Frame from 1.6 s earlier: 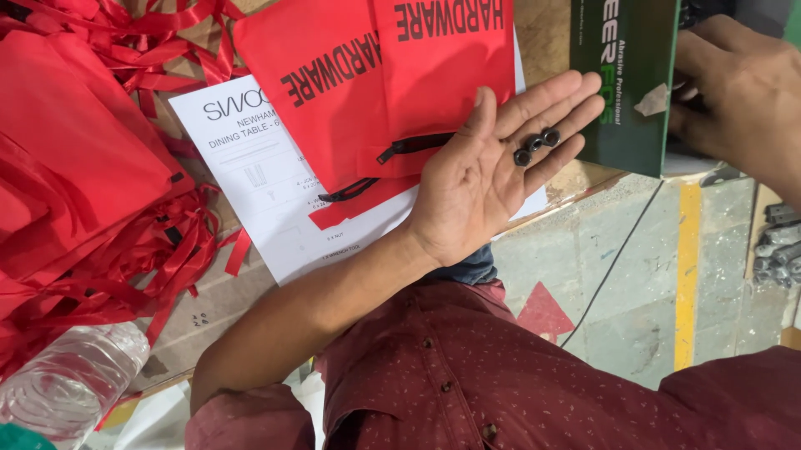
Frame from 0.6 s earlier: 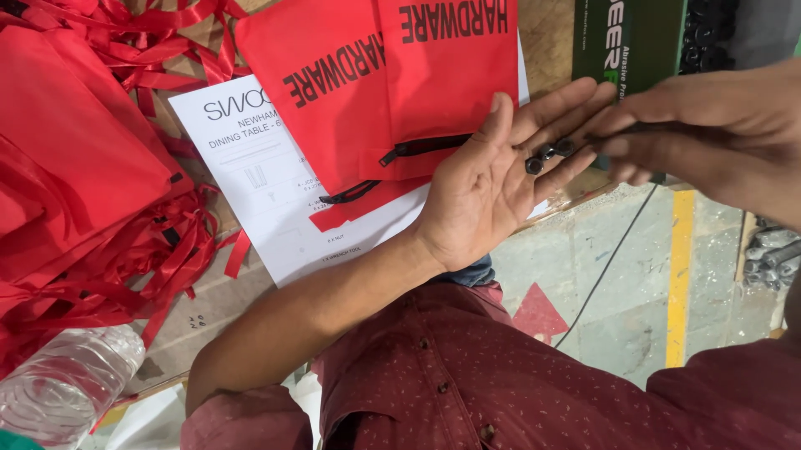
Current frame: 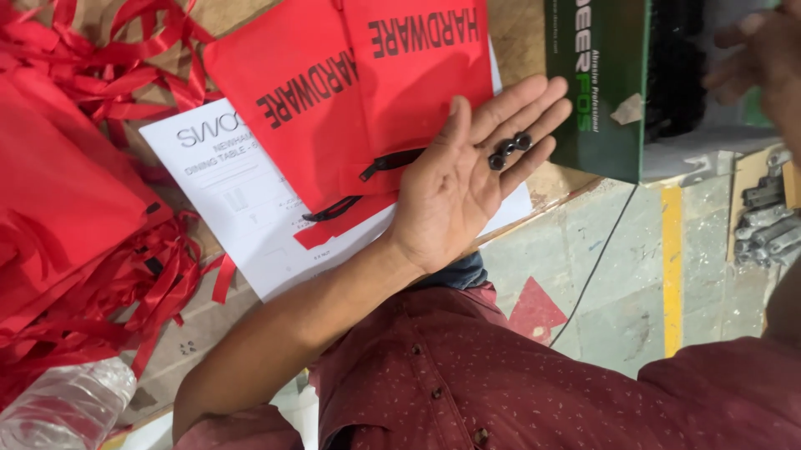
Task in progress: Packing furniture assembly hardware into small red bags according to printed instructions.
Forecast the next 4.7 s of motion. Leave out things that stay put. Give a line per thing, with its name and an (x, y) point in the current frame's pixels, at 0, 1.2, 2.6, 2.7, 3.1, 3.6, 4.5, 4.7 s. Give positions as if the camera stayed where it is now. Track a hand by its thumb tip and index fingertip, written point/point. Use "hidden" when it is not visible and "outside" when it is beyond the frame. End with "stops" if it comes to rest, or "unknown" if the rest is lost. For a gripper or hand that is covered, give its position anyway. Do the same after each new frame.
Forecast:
handful of black nuts: (508, 150) (511, 149) (490, 132) (492, 133) (491, 131) (482, 137) (478, 127) (475, 125)
left hand: (453, 102)/(540, 92) (453, 100)/(536, 90) (423, 84)/(511, 67) (423, 84)/(513, 67) (427, 88)/(513, 73) (421, 91)/(501, 86) (434, 88)/(508, 67) (432, 88)/(508, 69)
right hand: (734, 44)/(720, 52) (746, 18)/(717, 42) (631, 115)/(635, 92) (594, 126)/(596, 98) (552, 87)/(528, 43) (511, 131)/(461, 99) (636, 72)/(627, 61) (650, 121)/(631, 82)

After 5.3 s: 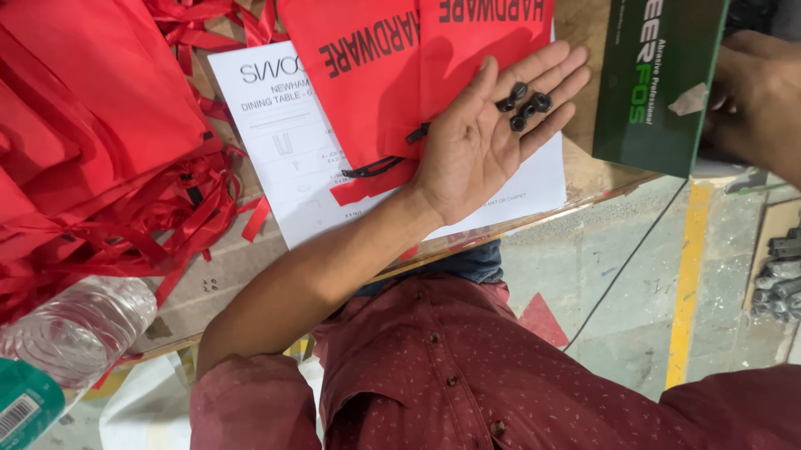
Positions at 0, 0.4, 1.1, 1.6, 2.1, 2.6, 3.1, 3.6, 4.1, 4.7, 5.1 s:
red HARDWARE zip pouch: (481, 48) (481, 48) (481, 48) (481, 48) (481, 48) (481, 48) (481, 48) (481, 48) (481, 48) (491, 24) (533, 4)
handful of black nuts: (523, 105) (522, 105) (524, 102) (527, 101) (526, 100) (525, 101) (540, 101) (526, 96) (538, 126) (552, 158) (549, 113)
left hand: (488, 59)/(565, 55) (483, 58)/(562, 55) (480, 52)/(564, 45) (478, 59)/(558, 55) (484, 55)/(567, 50) (480, 55)/(566, 50) (491, 49)/(580, 47) (491, 54)/(570, 49) (627, 120)/(644, 97) (454, 95)/(455, 85) (512, 95)/(531, 57)
right hand: (687, 123)/(671, 81) (683, 111)/(662, 97) (767, 43)/(718, 48) (590, 78)/(576, 4) unknown

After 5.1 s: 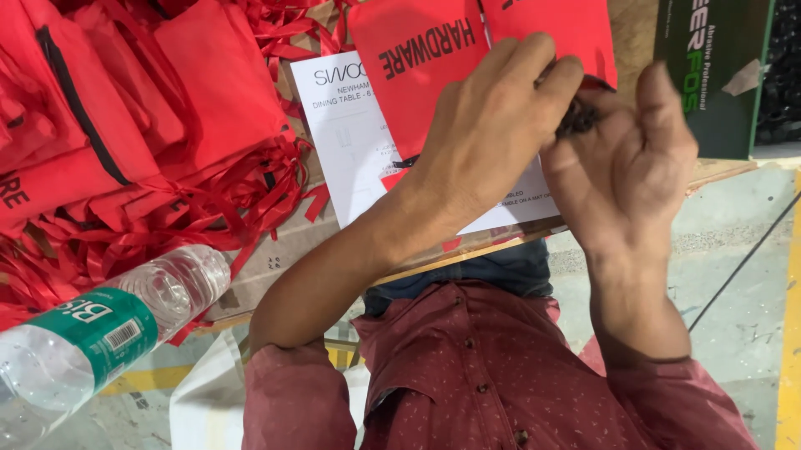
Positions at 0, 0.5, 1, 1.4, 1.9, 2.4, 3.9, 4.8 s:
red HARDWARE zip pouch: (557, 22) (575, 9) (610, 5) outside stops
left hand: (542, 104)/(558, 69) outside (567, 36)/(591, 1) (604, 59)/(611, 33) (641, 44)/(655, 24) (667, 14)/(726, 35) (568, 12)/(674, 30) (566, 10)/(672, 25)
right hand: (681, 67)/(595, 71) outside (664, 56)/(639, 19) outside (768, 38)/(765, 21) unknown

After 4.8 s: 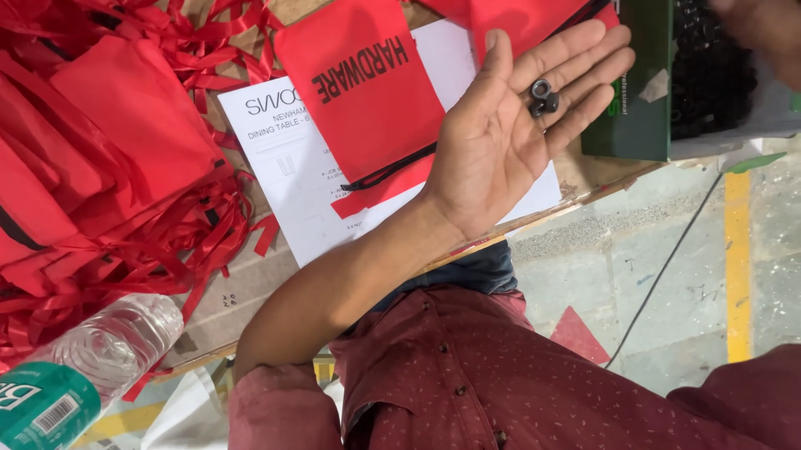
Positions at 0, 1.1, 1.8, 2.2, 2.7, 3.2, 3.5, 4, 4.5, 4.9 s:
left hand: (489, 33)/(595, 37) (494, 34)/(604, 37) (481, 39)/(586, 46) (485, 38)/(590, 44) (479, 36)/(583, 40) (476, 38)/(580, 39) (485, 40)/(585, 36) (496, 43)/(577, 31) (500, 45)/(579, 32) (509, 43)/(591, 36)
right hand: (727, 60)/(718, 41) (657, 79)/(649, 47) (650, 93)/(644, 59) (657, 46)/(651, 26) (659, 95)/(647, 68) (679, 55)/(680, 31) (630, 49)/(624, 23) (685, 78)/(674, 53) (655, 93)/(651, 61) (725, 34)/(718, 19)

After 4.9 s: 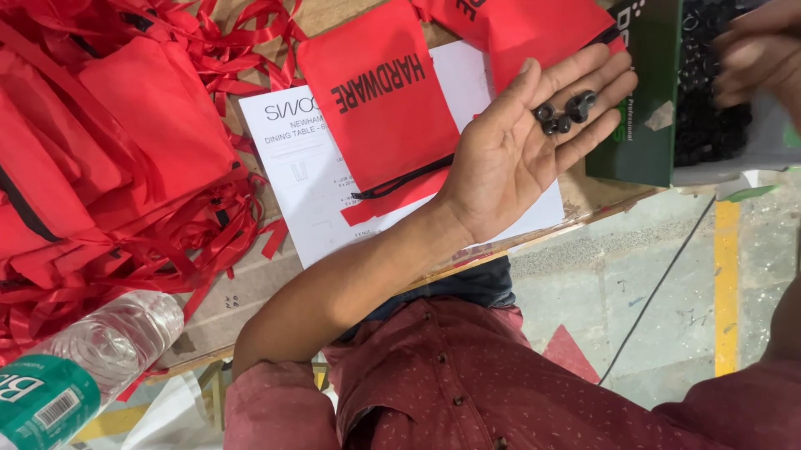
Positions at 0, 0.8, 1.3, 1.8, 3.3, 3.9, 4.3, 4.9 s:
handful of black nuts: (563, 112) (567, 121) (565, 120) (557, 121) (558, 125) (558, 132) (557, 129) (550, 124)
left hand: (525, 60)/(602, 58) (522, 63)/(608, 68) (521, 62)/(606, 68) (515, 65)/(598, 69) (515, 67)/(598, 73) (506, 68)/(590, 81) (510, 68)/(597, 73) (508, 66)/(594, 68)
right hand: (724, 63)/(718, 49) (678, 119)/(658, 91) (660, 121)/(655, 86) (658, 117)/(644, 88) (679, 118)/(679, 84) (587, 138)/(577, 98) (668, 90)/(675, 71) unknown

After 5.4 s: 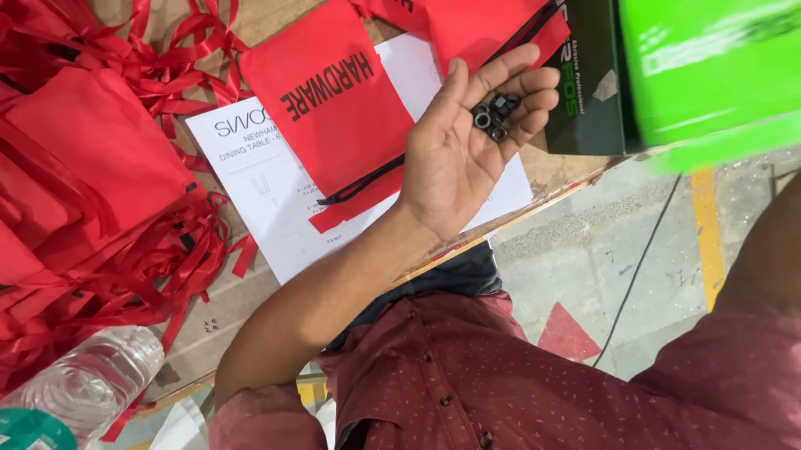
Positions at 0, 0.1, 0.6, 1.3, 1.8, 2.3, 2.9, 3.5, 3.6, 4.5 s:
red HARDWARE zip pouch: (330, 108) (330, 108) (330, 108) (330, 108) (330, 108) (330, 108) (330, 108) (318, 109) (310, 110) (320, 124)
green Deerfos cardboard box: (635, 74) (640, 74) (653, 74) (651, 71) (691, 40) (696, 23) hidden hidden hidden hidden
handful of black nuts: (496, 115) (494, 115) (494, 120) (488, 119) (465, 129) (510, 122) (432, 153) (361, 180) (360, 159) hidden
left hand: (451, 61)/(529, 61) (450, 63)/(529, 62) (452, 65)/(529, 67) (447, 65)/(523, 66) (416, 77)/(496, 68) (456, 77)/(539, 80) (476, 173)/(476, 118) (340, 181)/(329, 139) (334, 171)/(323, 127) (240, 112)/(236, 119)

